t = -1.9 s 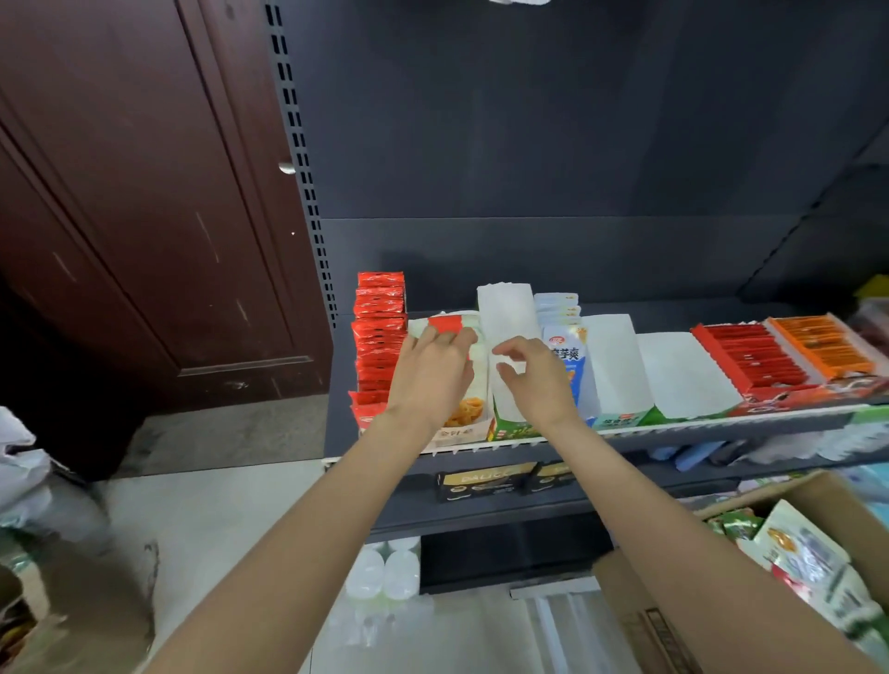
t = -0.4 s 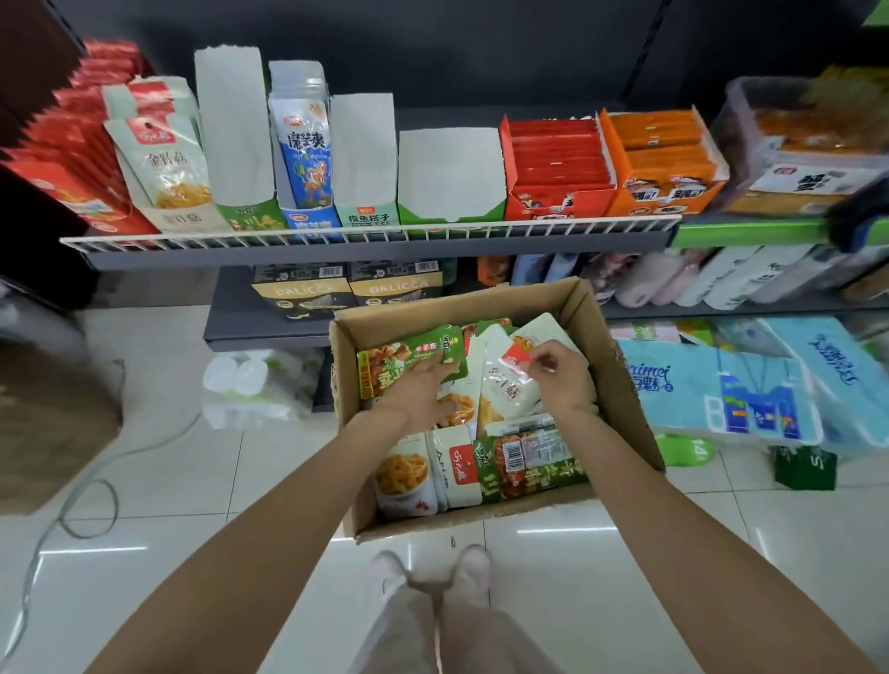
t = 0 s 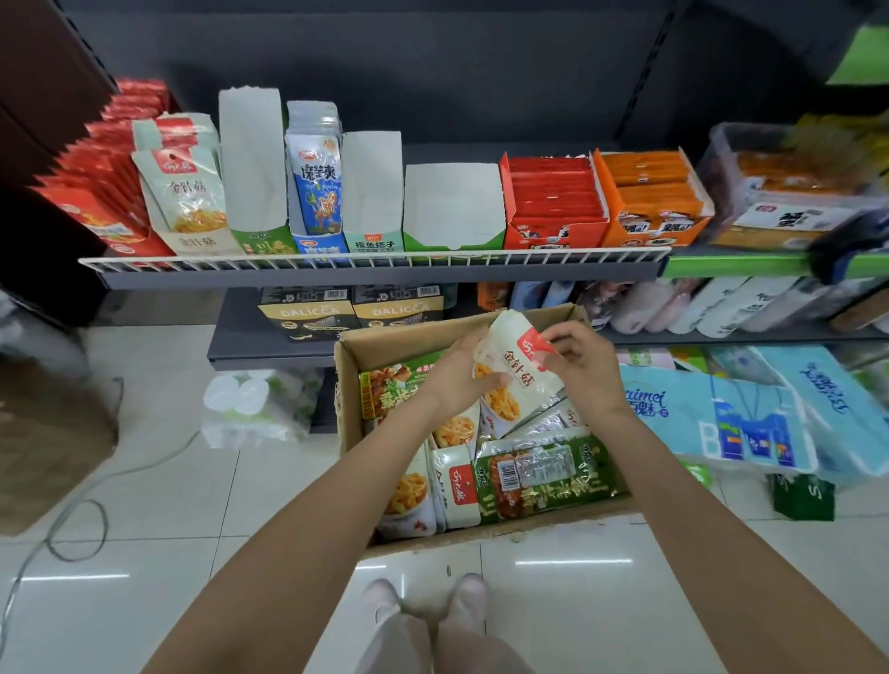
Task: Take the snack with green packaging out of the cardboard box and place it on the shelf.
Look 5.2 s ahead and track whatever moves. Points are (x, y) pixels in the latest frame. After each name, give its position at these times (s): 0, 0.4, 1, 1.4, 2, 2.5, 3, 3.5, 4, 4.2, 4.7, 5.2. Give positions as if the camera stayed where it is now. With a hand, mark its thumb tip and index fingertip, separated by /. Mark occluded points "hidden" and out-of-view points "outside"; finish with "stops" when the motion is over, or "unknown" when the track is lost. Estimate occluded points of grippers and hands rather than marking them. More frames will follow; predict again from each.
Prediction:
bunch of pale green enoki snack pouches: (514, 370) (526, 374) (496, 337) (392, 320) (133, 242) (145, 131) (161, 161) (175, 191) stops
bunch of pale green enoki snack pouches: hidden hidden hidden hidden hidden hidden hidden hidden (525, 380) (525, 380) (525, 380) (504, 395)
left hand: (511, 376)/(493, 325) (502, 358)/(498, 343) (444, 326)/(453, 311) (358, 288)/(372, 276) (117, 195)/(138, 180) (108, 101)/(115, 89) (110, 116)/(117, 97) (131, 145)/(151, 137) (154, 171)/(165, 171) (247, 244)/(256, 250) (451, 409)/(456, 360) (473, 415)/(462, 378)
right hand: (535, 355)/(539, 341) (558, 337)/(559, 343) (588, 309)/(581, 303) (432, 266)/(430, 277) (169, 211)/(186, 176) (143, 145)/(179, 109) (172, 177)/(190, 144) (183, 158)/(180, 134) (231, 193)/(218, 181) (312, 273)/(304, 261) (512, 412)/(532, 372) (522, 375)/(532, 386)

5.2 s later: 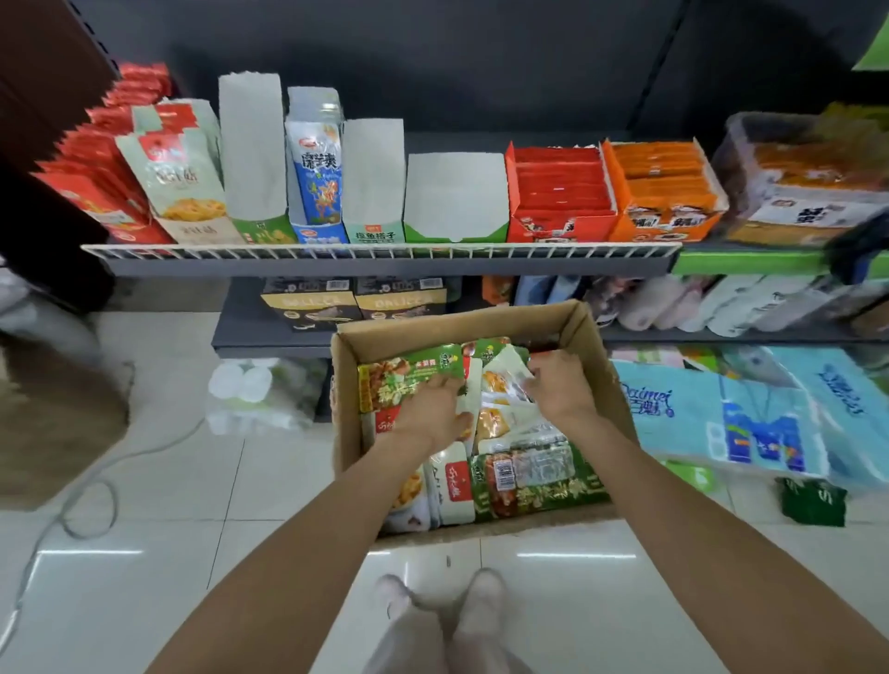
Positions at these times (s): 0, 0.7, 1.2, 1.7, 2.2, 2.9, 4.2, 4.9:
bunch of pale green enoki snack pouches: (503, 392) (492, 343) (430, 323) (226, 284) (164, 246) (167, 155) (175, 186) (171, 187)
left hand: (470, 412)/(460, 374) (447, 320)/(458, 318) (402, 299)/(393, 279) (127, 225)/(128, 271) (102, 252)/(129, 201) (104, 150)/(97, 152) (133, 137)/(146, 123) (280, 281)/(295, 280)
right hand: (521, 372)/(531, 383) (554, 326)/(536, 307) (434, 321)/(461, 270) (221, 275)/(220, 239) (132, 235)/(126, 203) (160, 154)/(180, 139) (174, 156)/(178, 144) (358, 332)/(357, 333)

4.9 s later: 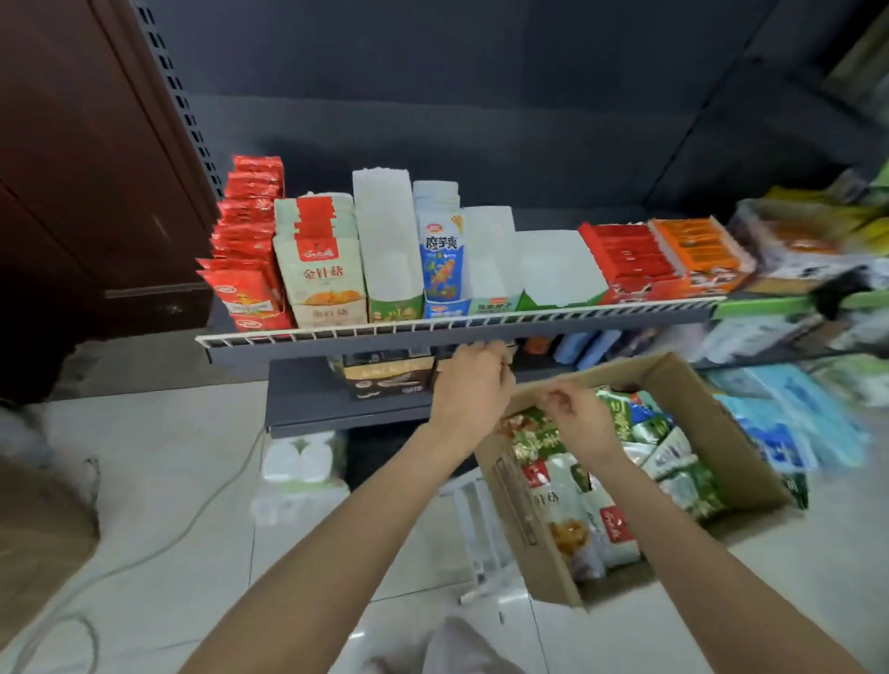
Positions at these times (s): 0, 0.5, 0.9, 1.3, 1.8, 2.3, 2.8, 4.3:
bunch of pale green enoki snack pouches: (653, 456) (653, 456) (654, 443) (687, 407) (631, 369) (428, 347) (331, 268) (332, 275)
left hand: (504, 360)/(506, 356) (607, 472)/(589, 423) (613, 440)/(587, 415) (638, 384)/(616, 375) (576, 368)/(564, 362) (413, 338)/(397, 321) (294, 281)/(281, 255) (297, 249)/(312, 235)
right hand: (543, 398)/(536, 398) (652, 456)/(640, 429) (647, 426)/(659, 431) (691, 391)/(678, 386) (645, 374)/(639, 360) (437, 331)/(435, 301) (362, 291)/(354, 276) (352, 268)/(353, 252)

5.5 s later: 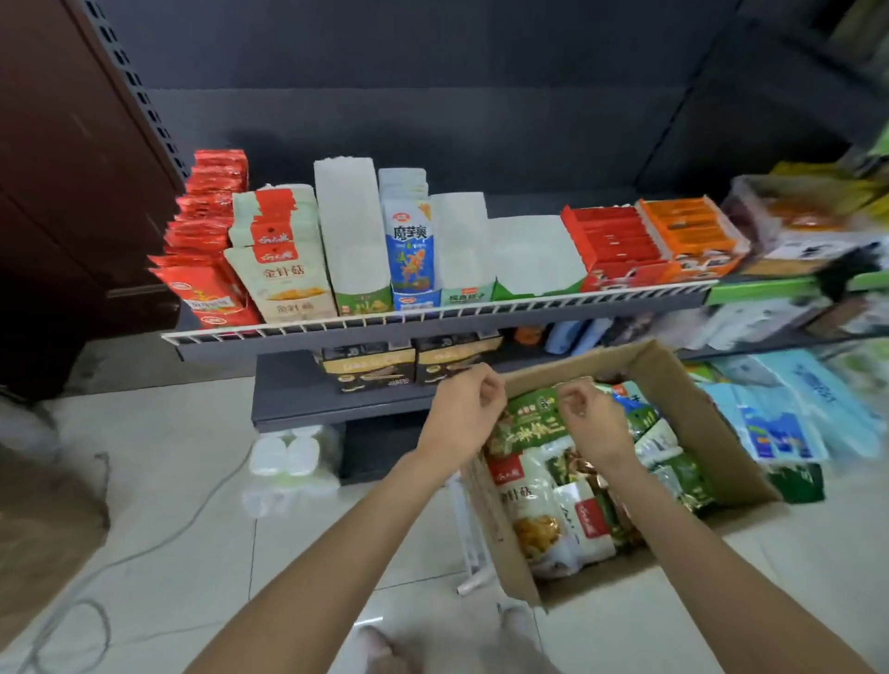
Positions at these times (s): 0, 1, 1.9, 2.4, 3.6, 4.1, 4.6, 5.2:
bunch of pale green enoki snack pouches: (653, 442) (668, 436) (593, 366) (373, 355) (271, 255) (275, 259) (292, 279) (296, 272)
left hand: (501, 389)/(504, 386) (619, 418)/(592, 414) (543, 362)/(522, 347) (317, 356)/(326, 344) (248, 231)/(245, 219) (226, 250)/(253, 229) (244, 256)/(267, 238) (283, 261)/(283, 241)
right hand: (562, 404)/(558, 398) (656, 399)/(668, 404) (587, 353)/(573, 330) (406, 332)/(401, 306) (300, 243)/(308, 223) (301, 245)/(303, 229) (315, 270)/(320, 259) (317, 240)/(308, 222)

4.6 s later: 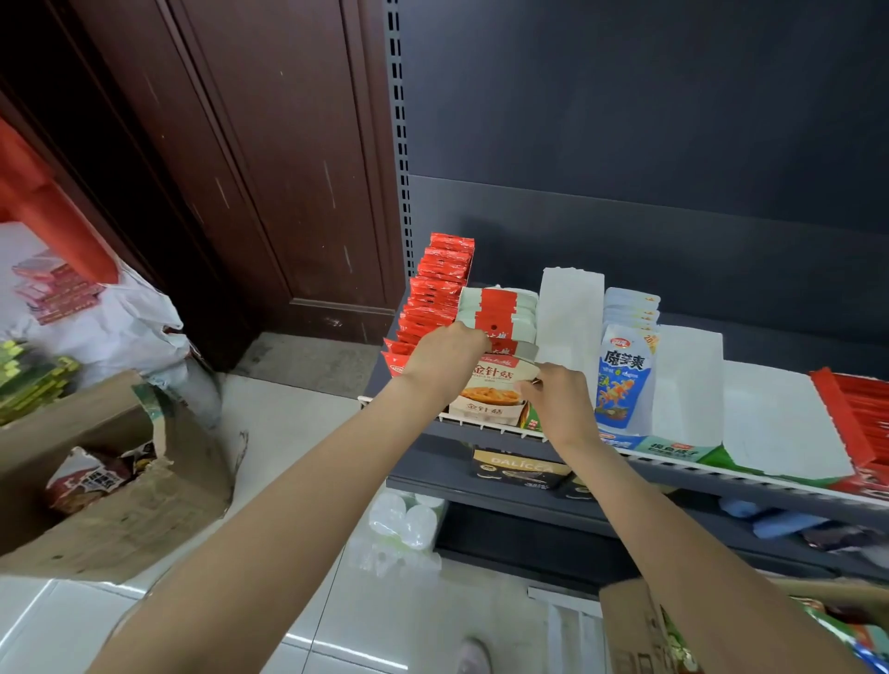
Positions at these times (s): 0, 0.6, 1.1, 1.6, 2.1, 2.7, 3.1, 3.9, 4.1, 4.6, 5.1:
bunch of pale green enoki snack pouches: outside outside outside outside outside outside outside (503, 373) (490, 369) (488, 379) (487, 371)
left hand: (460, 353)/(483, 338) (510, 383)/(516, 363) (724, 650)/(726, 630) outside outside outside outside/(868, 640) (480, 348)/(490, 332) (470, 337)/(482, 329) (475, 351)/(478, 339) (463, 341)/(472, 331)
right hand: (519, 380)/(523, 366) (552, 371)/(545, 347) outside/(755, 646) outside outside outside outside (532, 372)/(530, 353) (522, 367)/(524, 354) (519, 380)/(529, 368) (519, 361)/(521, 345)

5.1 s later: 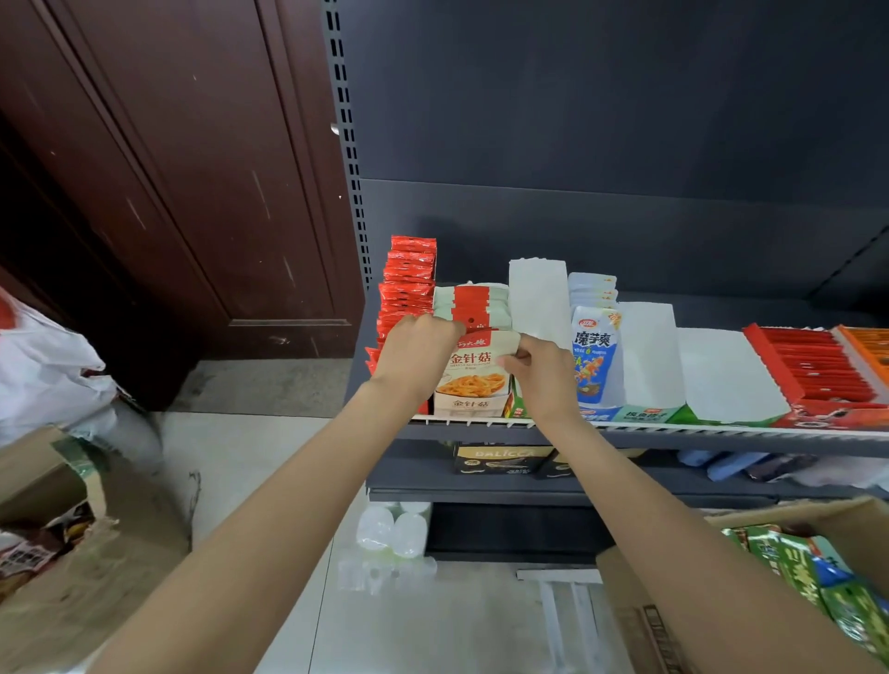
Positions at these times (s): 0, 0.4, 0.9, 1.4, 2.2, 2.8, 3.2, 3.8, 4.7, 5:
bunch of pale green enoki snack pouches: hidden hidden hidden hidden hidden (702, 672) (702, 672) (697, 633) (792, 548) (746, 511)
left hand: (448, 341)/(454, 330) (450, 338)/(459, 328) (456, 335)/(467, 327) (451, 340)/(470, 335) (445, 344)/(466, 333) (545, 438)/(549, 427) (749, 620)/(747, 593) (768, 672)/(695, 611) outside (873, 592)/(791, 495)
right hand: (504, 352)/(502, 338) (507, 355)/(505, 341) (509, 360)/(510, 348) (508, 367)/(513, 361) (505, 368)/(504, 355) (589, 421)/(578, 406) (770, 624)/(753, 602) (801, 669)/(782, 636) outside outside

